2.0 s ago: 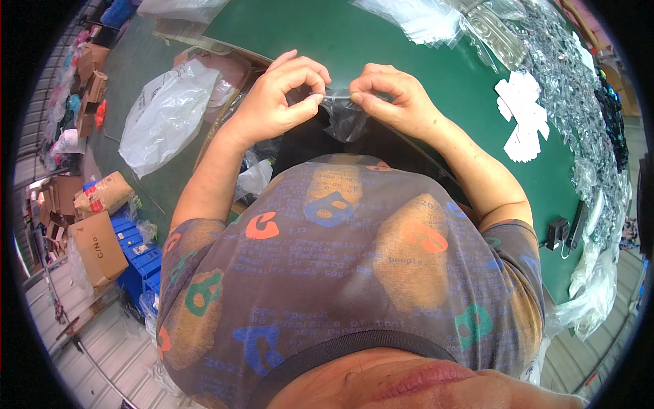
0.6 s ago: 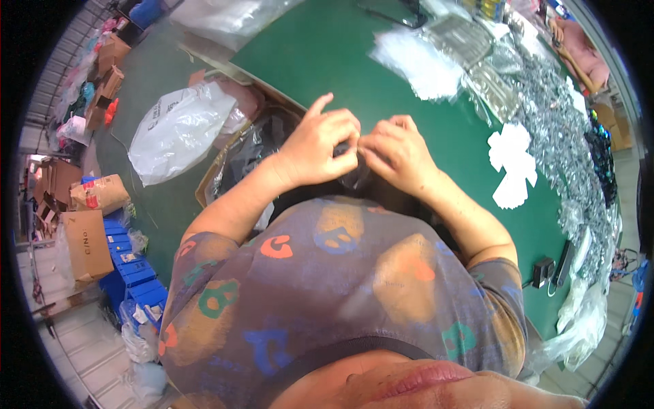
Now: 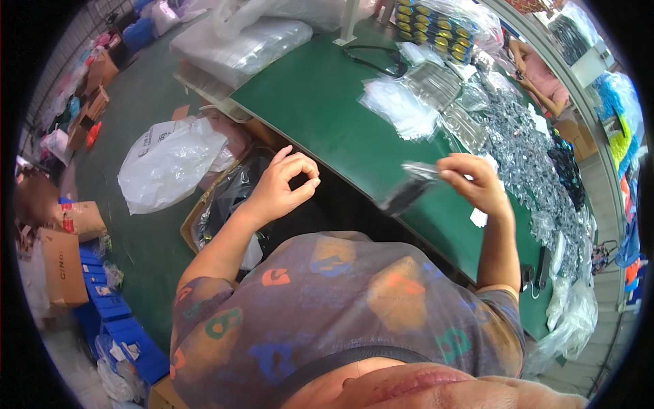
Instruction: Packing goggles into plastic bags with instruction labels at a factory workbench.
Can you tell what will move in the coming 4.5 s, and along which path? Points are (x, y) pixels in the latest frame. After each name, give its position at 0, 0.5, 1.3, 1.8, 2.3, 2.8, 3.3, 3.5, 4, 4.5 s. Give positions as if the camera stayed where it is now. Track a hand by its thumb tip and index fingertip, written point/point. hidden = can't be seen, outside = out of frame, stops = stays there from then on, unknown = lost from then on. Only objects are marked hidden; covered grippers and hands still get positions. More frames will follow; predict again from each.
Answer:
clear bag packed with goggles: (409, 190) (529, 324) hidden hidden hidden hidden hidden hidden hidden hidden
black swim goggles with mirrored lenses: (378, 58) (378, 58) (378, 58) (361, 23) (305, 137) (327, 175) (333, 168) (332, 164) (348, 152) (344, 145)
clear plastic goggle insert: hidden hidden hidden hidden hidden (458, 142) (458, 142) (459, 144) (452, 145) (387, 137)
left hand: (316, 185)/(309, 181) (370, 154)/(365, 151) (366, 145)/(360, 142) (308, 101)/(308, 96) (298, 140)/(306, 136) (352, 164)/(369, 164) (356, 164)/(374, 159) (355, 159)/(372, 155) (362, 145)/(377, 141) (364, 141)/(369, 135)
right hand: (442, 177)/(439, 170) (552, 331)/(551, 325) (355, 61)/(362, 50) outside/(382, 1) (370, 102)/(349, 91) (374, 195)/(372, 193) (447, 144)/(452, 145) (455, 143)/(459, 146) (435, 137)/(432, 132) (376, 164)/(391, 134)

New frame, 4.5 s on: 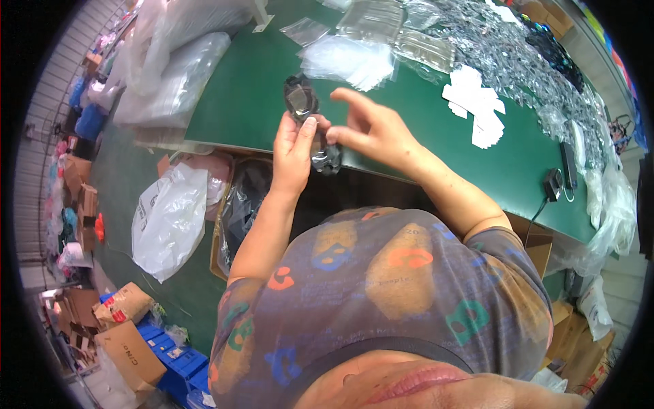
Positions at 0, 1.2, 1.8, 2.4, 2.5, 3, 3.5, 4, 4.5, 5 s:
black swim goggles with mirrored lenses: (311, 123) (327, 148) (360, 131) (350, 143) (350, 143) (351, 143) (349, 144) (367, 142) (353, 133) (317, 125)
clear plastic goggle insert: (309, 119) (362, 135) (369, 128) (363, 138) (363, 139) (357, 138) (346, 135) (331, 139) (311, 131) (272, 127)
small clear accessory packet: hidden (473, 70) (365, 136) (353, 159) (353, 159) (352, 159) (348, 157) hidden hidden hidden
white instruction label: hidden hidden hidden (490, 116) (490, 116) (487, 110) (484, 91) (355, 135) (338, 130) (301, 118)
left hand: (311, 120)/(315, 110) (343, 140)/(352, 136) (364, 138)/(374, 127) (351, 151)/(362, 136) (351, 153)/(362, 138) (351, 154)/(361, 142) (347, 151)/(356, 136) (345, 139)/(364, 125) (337, 145)/(352, 128) (304, 134)/(316, 116)
right hand: (336, 137)/(337, 97) (471, 70)/(472, 67) (377, 159)/(379, 151) (489, 110)/(498, 117) (484, 111)/(495, 118) (482, 104)/(491, 107) (488, 90)/(486, 92) (358, 126)/(361, 129) (384, 101)/(387, 86) (404, 99)/(387, 97)

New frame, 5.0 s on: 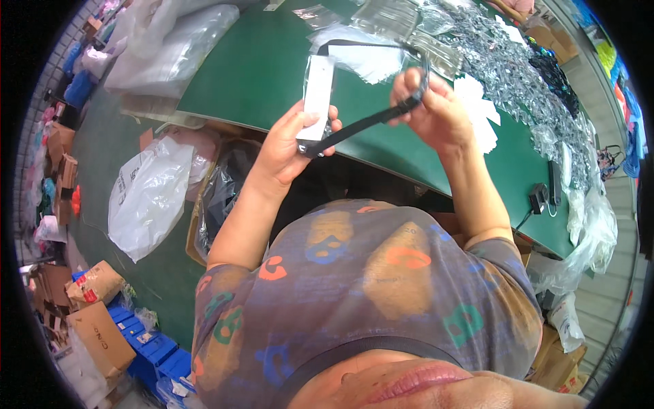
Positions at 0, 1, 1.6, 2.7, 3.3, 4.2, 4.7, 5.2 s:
black swim goggles with mirrored lenses: (319, 110) (335, 137) (328, 159) (348, 95) (348, 98) (352, 113) (331, 124) (335, 124)
white instruction label: (317, 97) (333, 139) (329, 167) (364, 106) (360, 107) (361, 112) (349, 136) hidden
clear plastic zip bag: (317, 16) (317, 16) (317, 16) (317, 16) (314, 15) (323, 175) (321, 158) (316, 154)
left hand: (315, 114)/(328, 99) (331, 141)/(349, 134) (326, 148)/(348, 150) (335, 79)/(339, 69) (305, 4)/(296, 4) (305, 144)/(304, 145) (324, 166)/(321, 164) (294, 161)/(301, 163)
right hand: (430, 96)/(411, 91) (356, 103)/(338, 91) (368, 141)/(348, 139) (345, 121)/(345, 120) (348, 119)/(336, 112) (343, 122)/(330, 127) (330, 158)/(324, 143) (335, 153)/(332, 131)

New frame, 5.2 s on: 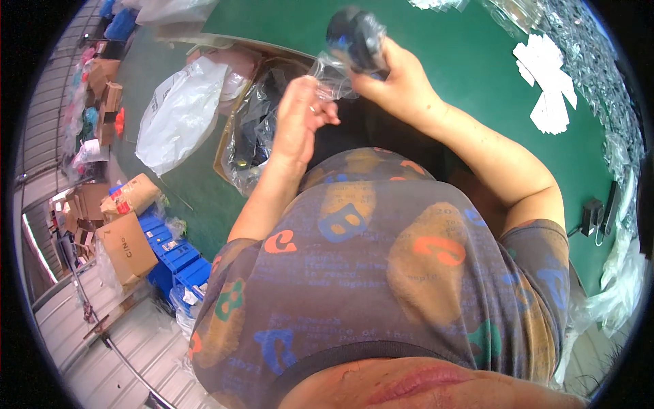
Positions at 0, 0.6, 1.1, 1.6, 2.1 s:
black swim goggles with mirrored lenses: (358, 43) (325, 79) (332, 76) (328, 55) (351, 54)
clear plastic zip bag: (332, 76) (319, 37) (274, 39) (314, 26) (316, 23)
left hand: (307, 82)/(318, 85) (294, 66)/(290, 40) (304, 59)/(301, 57) (299, 40)/(297, 38) (323, 39)/(326, 37)
right hand: (354, 77)/(354, 50) (346, 99)/(342, 68) (358, 94)/(363, 72) (348, 78)/(356, 48) (376, 67)/(384, 56)

